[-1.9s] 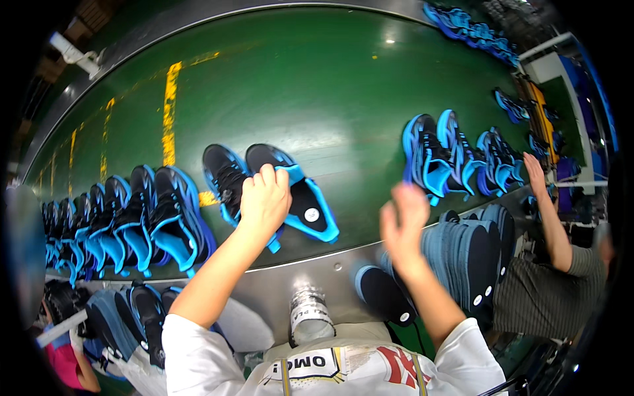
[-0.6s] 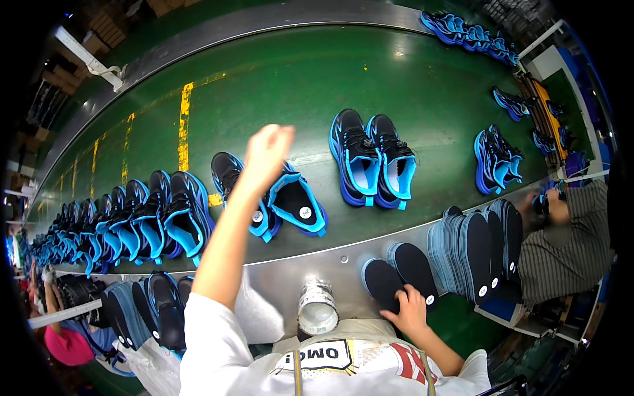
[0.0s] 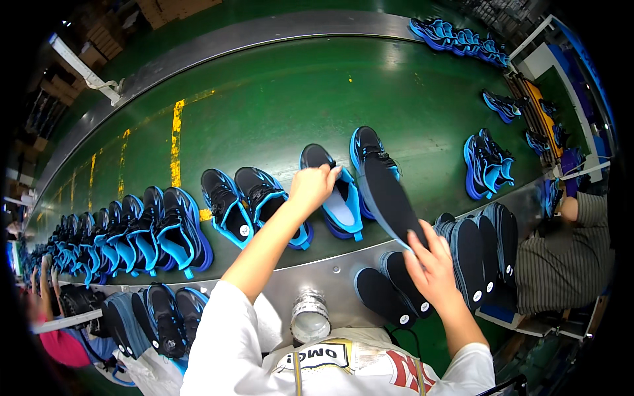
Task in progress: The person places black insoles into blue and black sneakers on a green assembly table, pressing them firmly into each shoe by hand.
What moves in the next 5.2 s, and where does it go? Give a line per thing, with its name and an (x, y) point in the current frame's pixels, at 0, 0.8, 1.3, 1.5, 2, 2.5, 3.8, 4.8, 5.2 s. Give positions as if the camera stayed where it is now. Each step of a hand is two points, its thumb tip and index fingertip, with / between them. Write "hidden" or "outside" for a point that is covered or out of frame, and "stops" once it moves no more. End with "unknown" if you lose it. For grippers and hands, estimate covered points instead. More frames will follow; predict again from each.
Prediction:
blue and black sneaker: (333, 193) (327, 196) (324, 196) (323, 196) (328, 195) (332, 194) (310, 196) stops
blue and black sneaker: (373, 158) (373, 158) (373, 158) (373, 158) (373, 158) (373, 158) (373, 158) (393, 182) (390, 181)
black insole: (392, 203) (336, 200) (334, 202) (336, 198) (341, 199) (342, 208) (321, 207) stops
black insole: (402, 277) (402, 277) (402, 277) (402, 277) (402, 277) (402, 277) (439, 263) (400, 186) (394, 190)
left hand: (340, 170)/(325, 176) (327, 173)/(320, 189) (331, 175)/(320, 189) (329, 173)/(318, 192) (328, 174)/(318, 183) (332, 194)/(325, 181) (318, 164)/(314, 168) (380, 167)/(363, 175) (382, 167)/(367, 178)
right hand: (410, 257)/(415, 239) (345, 218)/(345, 215) (344, 224)/(347, 221) (335, 214)/(337, 213) (345, 221)/(346, 217) (344, 236)/(357, 229) (442, 290)/(449, 272) (388, 213)/(389, 210) (390, 220)/(393, 214)

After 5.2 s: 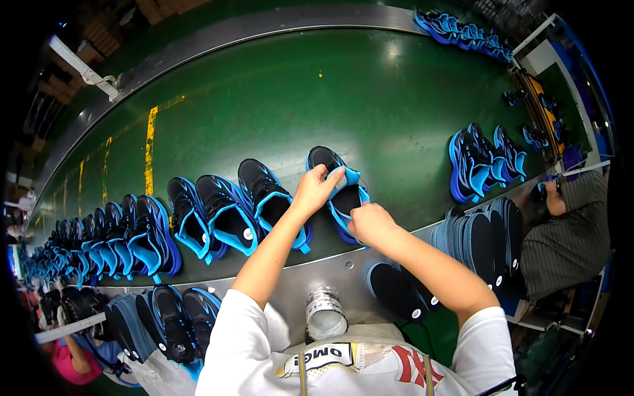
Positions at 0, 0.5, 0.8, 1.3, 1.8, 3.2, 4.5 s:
black insole: (346, 201) (348, 198) (352, 197) (353, 198) (357, 211) outside hidden
pair of blue and black sneakers: (184, 322) (184, 322) (184, 322) (184, 322) (184, 322) (212, 300) (256, 304)
left hand: (343, 171)/(329, 184) (339, 177)/(327, 184) (344, 173)/(328, 162) (346, 190)/(342, 182) (341, 209)/(338, 208) (241, 339)/(214, 343) (282, 371)/(254, 366)
right hand: (354, 228)/(359, 220) (351, 216)/(352, 211) (355, 218)/(356, 213) (360, 225)/(363, 224) (374, 255)/(377, 247) outside (274, 356)/(273, 344)

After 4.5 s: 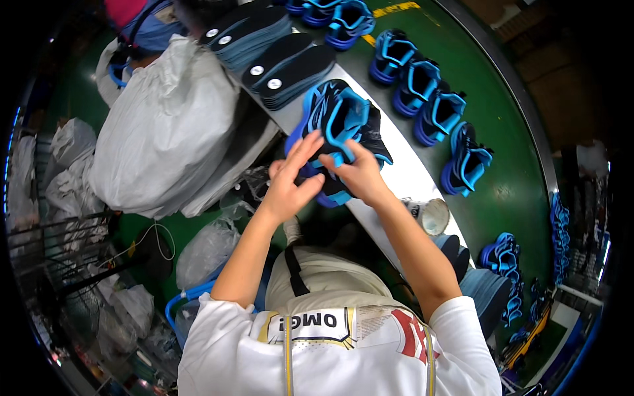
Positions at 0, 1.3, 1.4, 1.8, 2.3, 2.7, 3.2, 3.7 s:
left hand: (316, 180)/(316, 136) (254, 196)/(248, 181) (251, 194)/(244, 179) (251, 194)/(246, 179) (250, 204)/(243, 191) (247, 200)/(241, 188) (247, 201)/(241, 188) (229, 201)/(231, 193)
right hand: (327, 163)/(338, 157) (262, 210)/(256, 207) (262, 205)/(259, 202) (273, 197)/(274, 194) (275, 202)/(271, 194) (261, 208)/(261, 206) (257, 207)/(256, 204) (271, 197)/(264, 189)

